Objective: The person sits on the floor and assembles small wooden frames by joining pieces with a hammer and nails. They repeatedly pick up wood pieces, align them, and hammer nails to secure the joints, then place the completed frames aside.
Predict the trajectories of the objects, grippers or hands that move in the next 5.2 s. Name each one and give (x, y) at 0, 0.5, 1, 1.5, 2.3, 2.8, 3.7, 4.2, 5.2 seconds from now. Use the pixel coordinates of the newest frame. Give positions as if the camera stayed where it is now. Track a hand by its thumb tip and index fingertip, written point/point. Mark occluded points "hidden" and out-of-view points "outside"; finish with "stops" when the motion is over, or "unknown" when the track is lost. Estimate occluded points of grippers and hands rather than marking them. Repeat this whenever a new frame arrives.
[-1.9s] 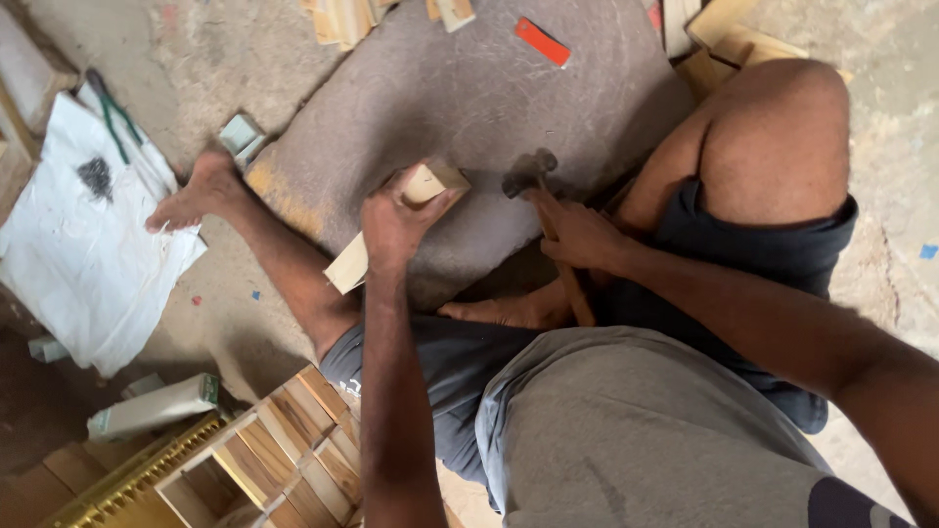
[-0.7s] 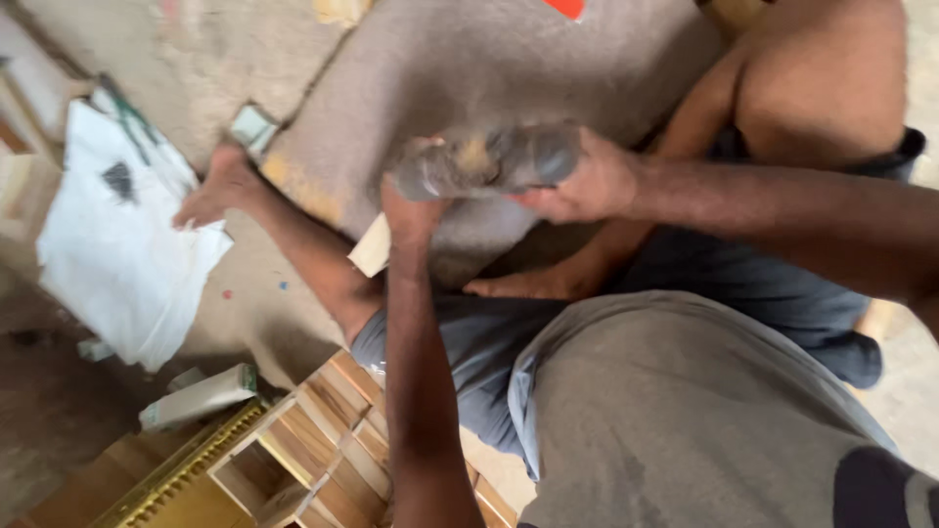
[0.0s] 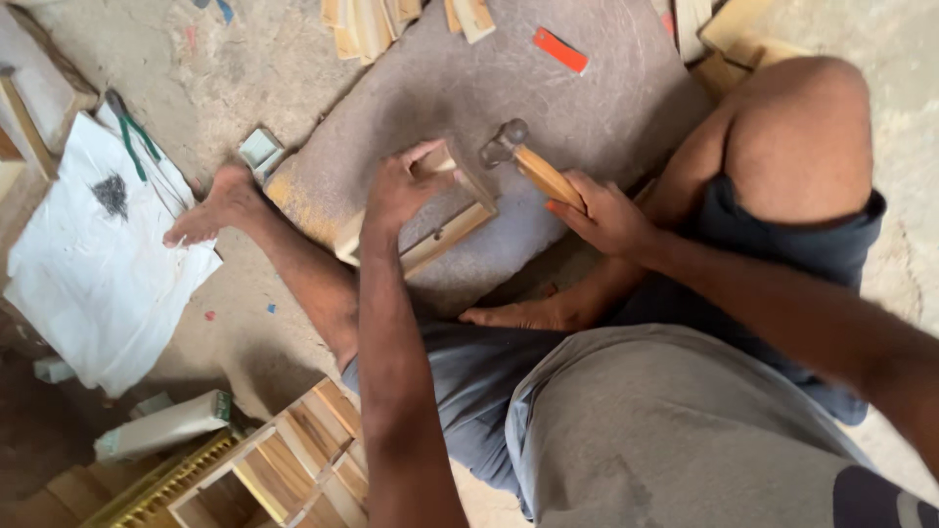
wooden-handled hammer: (543, 175) (474, 115) (483, 120) (575, 197) (650, 200) (587, 202) (575, 184) (594, 174) (547, 173)
rectangular wooden frame: (418, 213) (433, 206) (436, 222) (418, 229) (412, 213) (422, 231) (428, 227) (435, 226) (439, 220)
left hand: (465, 172)/(446, 139) (492, 228)/(423, 157) (494, 235)/(445, 151) (453, 213)/(424, 187) (441, 191)/(417, 171) (408, 186)/(409, 173) (494, 208)/(466, 184) (497, 206)/(471, 180) (512, 200)/(481, 172)
right hand: (550, 202)/(557, 180) (500, 152)/(509, 125) (498, 136)/(509, 113) (593, 226)/(596, 200) (606, 238)/(603, 196) (615, 228)/(632, 231) (603, 243)/(603, 229) (613, 236)/(611, 210) (610, 212)/(620, 188)

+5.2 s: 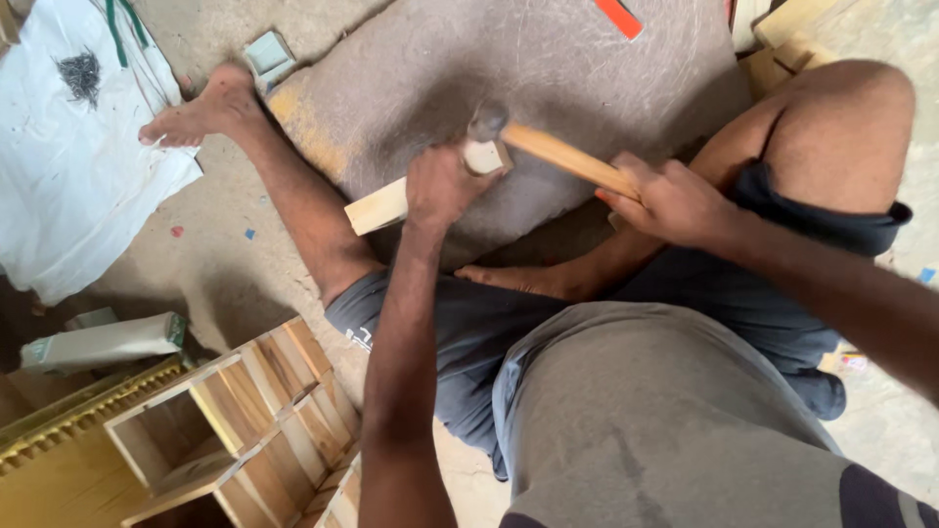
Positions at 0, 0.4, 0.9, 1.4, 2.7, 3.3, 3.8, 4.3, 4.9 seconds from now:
wooden-handled hammer: (558, 153) (637, 131) (537, 82) (543, 73) (553, 222) stops
rectangular wooden frame: (428, 188) (427, 157) (428, 156) (426, 145) (482, 191) (85, 449) (126, 479) (121, 494) (123, 493)
left hand: (507, 180)/(480, 145) (505, 151)/(456, 111) (480, 138)/(427, 106) (480, 133)/(427, 101) (488, 227)/(426, 199) (153, 432)/(83, 459) (159, 477)/(114, 485) (214, 422)/(208, 432) (216, 424)/(209, 439)
right hand: (606, 205)/(620, 182) (634, 189)/(636, 184) (565, 122)/(577, 124) (580, 125)/(598, 107) (556, 202)/(558, 144) (553, 280)/(528, 256) (563, 257)/(542, 234) (567, 248)/(546, 224) (568, 245)/(547, 222)

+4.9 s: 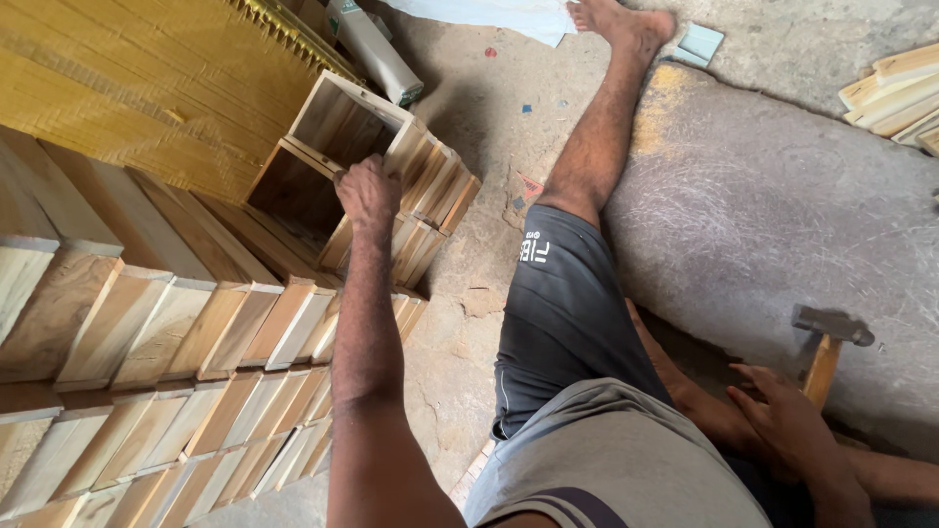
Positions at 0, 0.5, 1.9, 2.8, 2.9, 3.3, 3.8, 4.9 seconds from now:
rectangular wooden frame: (349, 133) (352, 129) hidden hidden hidden hidden (401, 135) (401, 135)
long pale notched wooden slat: hidden hidden outside (671, 218) (667, 227) (665, 234) (673, 240) (732, 265)
short brown wooden piece: hidden hidden hidden outside outside (912, 326) (797, 328) (780, 309)
left hand: (397, 173)/(382, 174) (400, 171)/(369, 155) (759, 269)/(797, 230) (685, 175)/(702, 187) (681, 166)/(715, 184) (668, 175)/(693, 173) (675, 174)/(697, 169) (776, 317)/(799, 281)
right hand: (733, 396)/(736, 367) (732, 395)/(738, 369) outside outside outside (924, 355)/outside (781, 350)/(792, 318) (748, 314)/(779, 281)

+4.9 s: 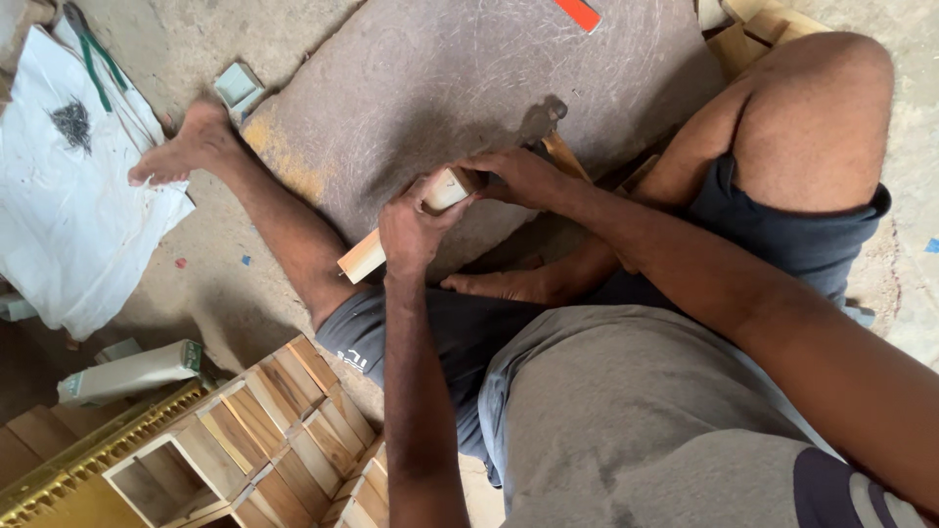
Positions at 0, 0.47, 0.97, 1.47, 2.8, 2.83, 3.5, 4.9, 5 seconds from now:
wooden-handled hammer: (566, 161) (575, 193) (710, 229) (723, 323) hidden hidden (593, 225) stops
long pale notched wooden slat: (403, 227) (407, 234) (412, 230) (412, 232) hidden hidden (431, 206) (438, 197) (443, 195)
short brown wooden piece: (472, 182) (472, 189) hidden hidden hidden hidden (348, 198) (362, 182) (364, 184)
left hand: (471, 201)/(443, 167) (470, 206)/(446, 176) (485, 204)/(460, 177) (483, 197)/(456, 168) (397, 108)/(378, 95) (390, 130)/(372, 118) (384, 238)/(373, 229) (385, 219)/(377, 209) (392, 216)/(383, 206)
right hand: (475, 200)/(451, 163) (562, 199)/(575, 169) (591, 240)/(584, 210) (628, 291)/(601, 258) outside outside outside (684, 11)/(628, 28) (668, 23)/(633, 26)

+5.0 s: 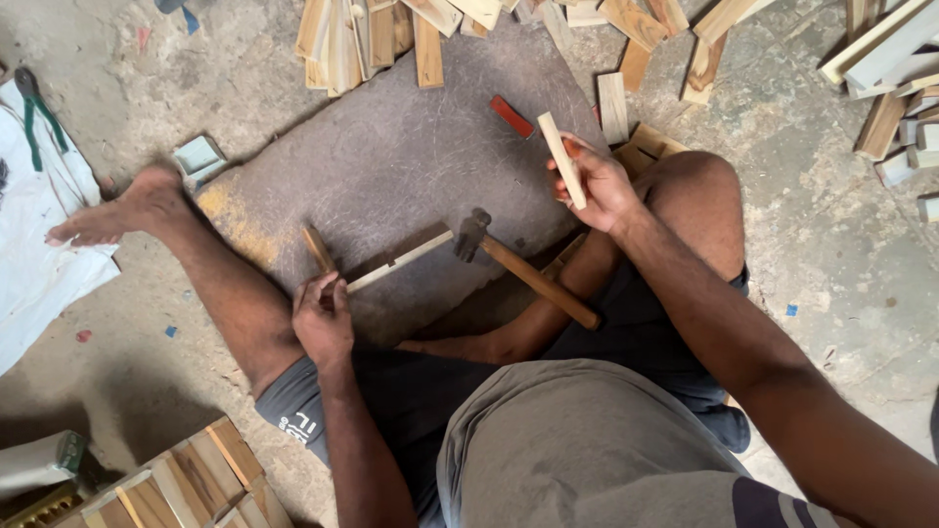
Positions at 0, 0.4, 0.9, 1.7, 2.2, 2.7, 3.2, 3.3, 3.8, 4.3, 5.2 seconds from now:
wooden-handled hammer: (528, 273) (528, 273) (528, 273) (528, 273) (528, 273) (579, 217) (663, 227) (728, 311) (554, 276) (527, 295) (527, 295)
long pale notched wooden slat: (393, 264) (389, 269) (296, 270) (366, 284) (365, 286) (367, 285) (371, 272) (377, 284) (364, 298) (386, 259) (395, 259)
short brown wooden piece: (318, 251) (318, 278) hidden hidden hidden hidden hidden hidden hidden (328, 309) (320, 314)
short pale wooden piece: (562, 160) (524, 199) (426, 247) (436, 244) (435, 241) hidden hidden hidden (434, 257) (421, 212) (430, 214)
left hand: (343, 282)/(335, 272) (412, 254)/(401, 224) (363, 227)/(325, 192) (432, 264)/(415, 231) (429, 263)/(415, 229) (438, 260)/(419, 232) (443, 264)/(417, 216) (444, 264)/(408, 205) (431, 285)/(405, 244) (352, 314)/(333, 294) (281, 312)/(285, 301)
right hand: (572, 137)/(548, 138) (507, 189)/(498, 167) (433, 264)/(417, 228) (433, 266)/(412, 231) (442, 309)/(431, 247) (564, 285)/(567, 251) (622, 297)/(617, 276) (614, 304)/(595, 282) (571, 316)/(577, 305) (431, 119)/(455, 95) (521, 250)/(502, 256)

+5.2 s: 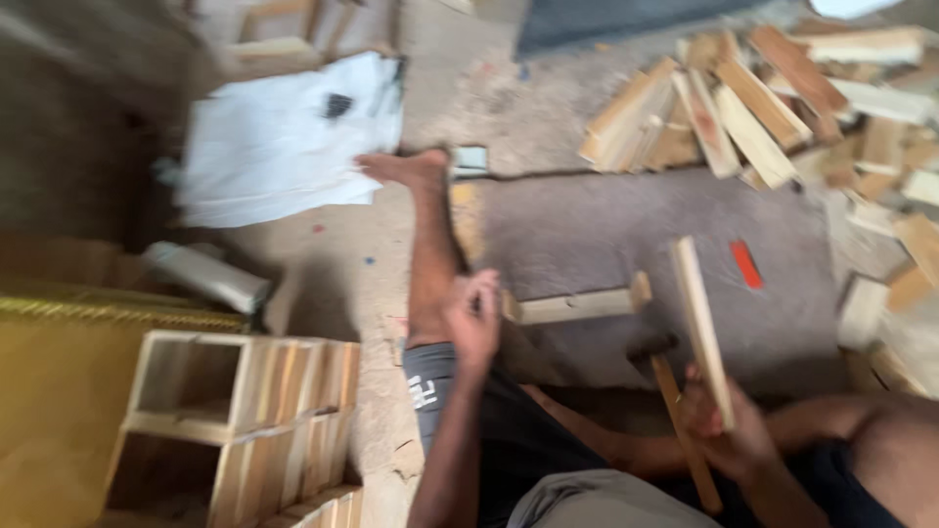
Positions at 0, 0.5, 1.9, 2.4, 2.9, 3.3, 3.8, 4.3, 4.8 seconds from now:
wooden-handled hammer: (678, 414) (680, 424) (910, 388) outside (783, 341) (702, 375) (721, 397) (711, 374) outside
long pale notched wooden slat: (575, 307) (575, 307) hidden hidden (604, 312) (567, 320) (551, 334) (553, 328) (555, 322)
short pale wooden piece: (641, 290) (641, 290) hidden hidden hidden hidden (660, 334) (663, 318) (666, 321)
long tan wooden slat: (704, 331) (596, 266) (592, 299) (591, 297) (586, 295) (579, 306) (580, 322) (587, 306) (586, 308)
left hand: (480, 285)/(486, 279) (617, 295)/(605, 259) (660, 315)/(650, 280) (665, 315)/(662, 273) (678, 319)/(673, 290) (508, 290)/(506, 267) (659, 343)/(656, 302) (650, 330)/(650, 296) (652, 335)/(652, 301)
right hand: (703, 371)/(681, 363) (660, 374)/(650, 372) (831, 431)/(863, 401) (862, 425)/(835, 421) (754, 427)/(757, 426) (711, 426)/(716, 435) (730, 448)/(729, 442) (715, 433)/(710, 435) (864, 507)/(883, 472)

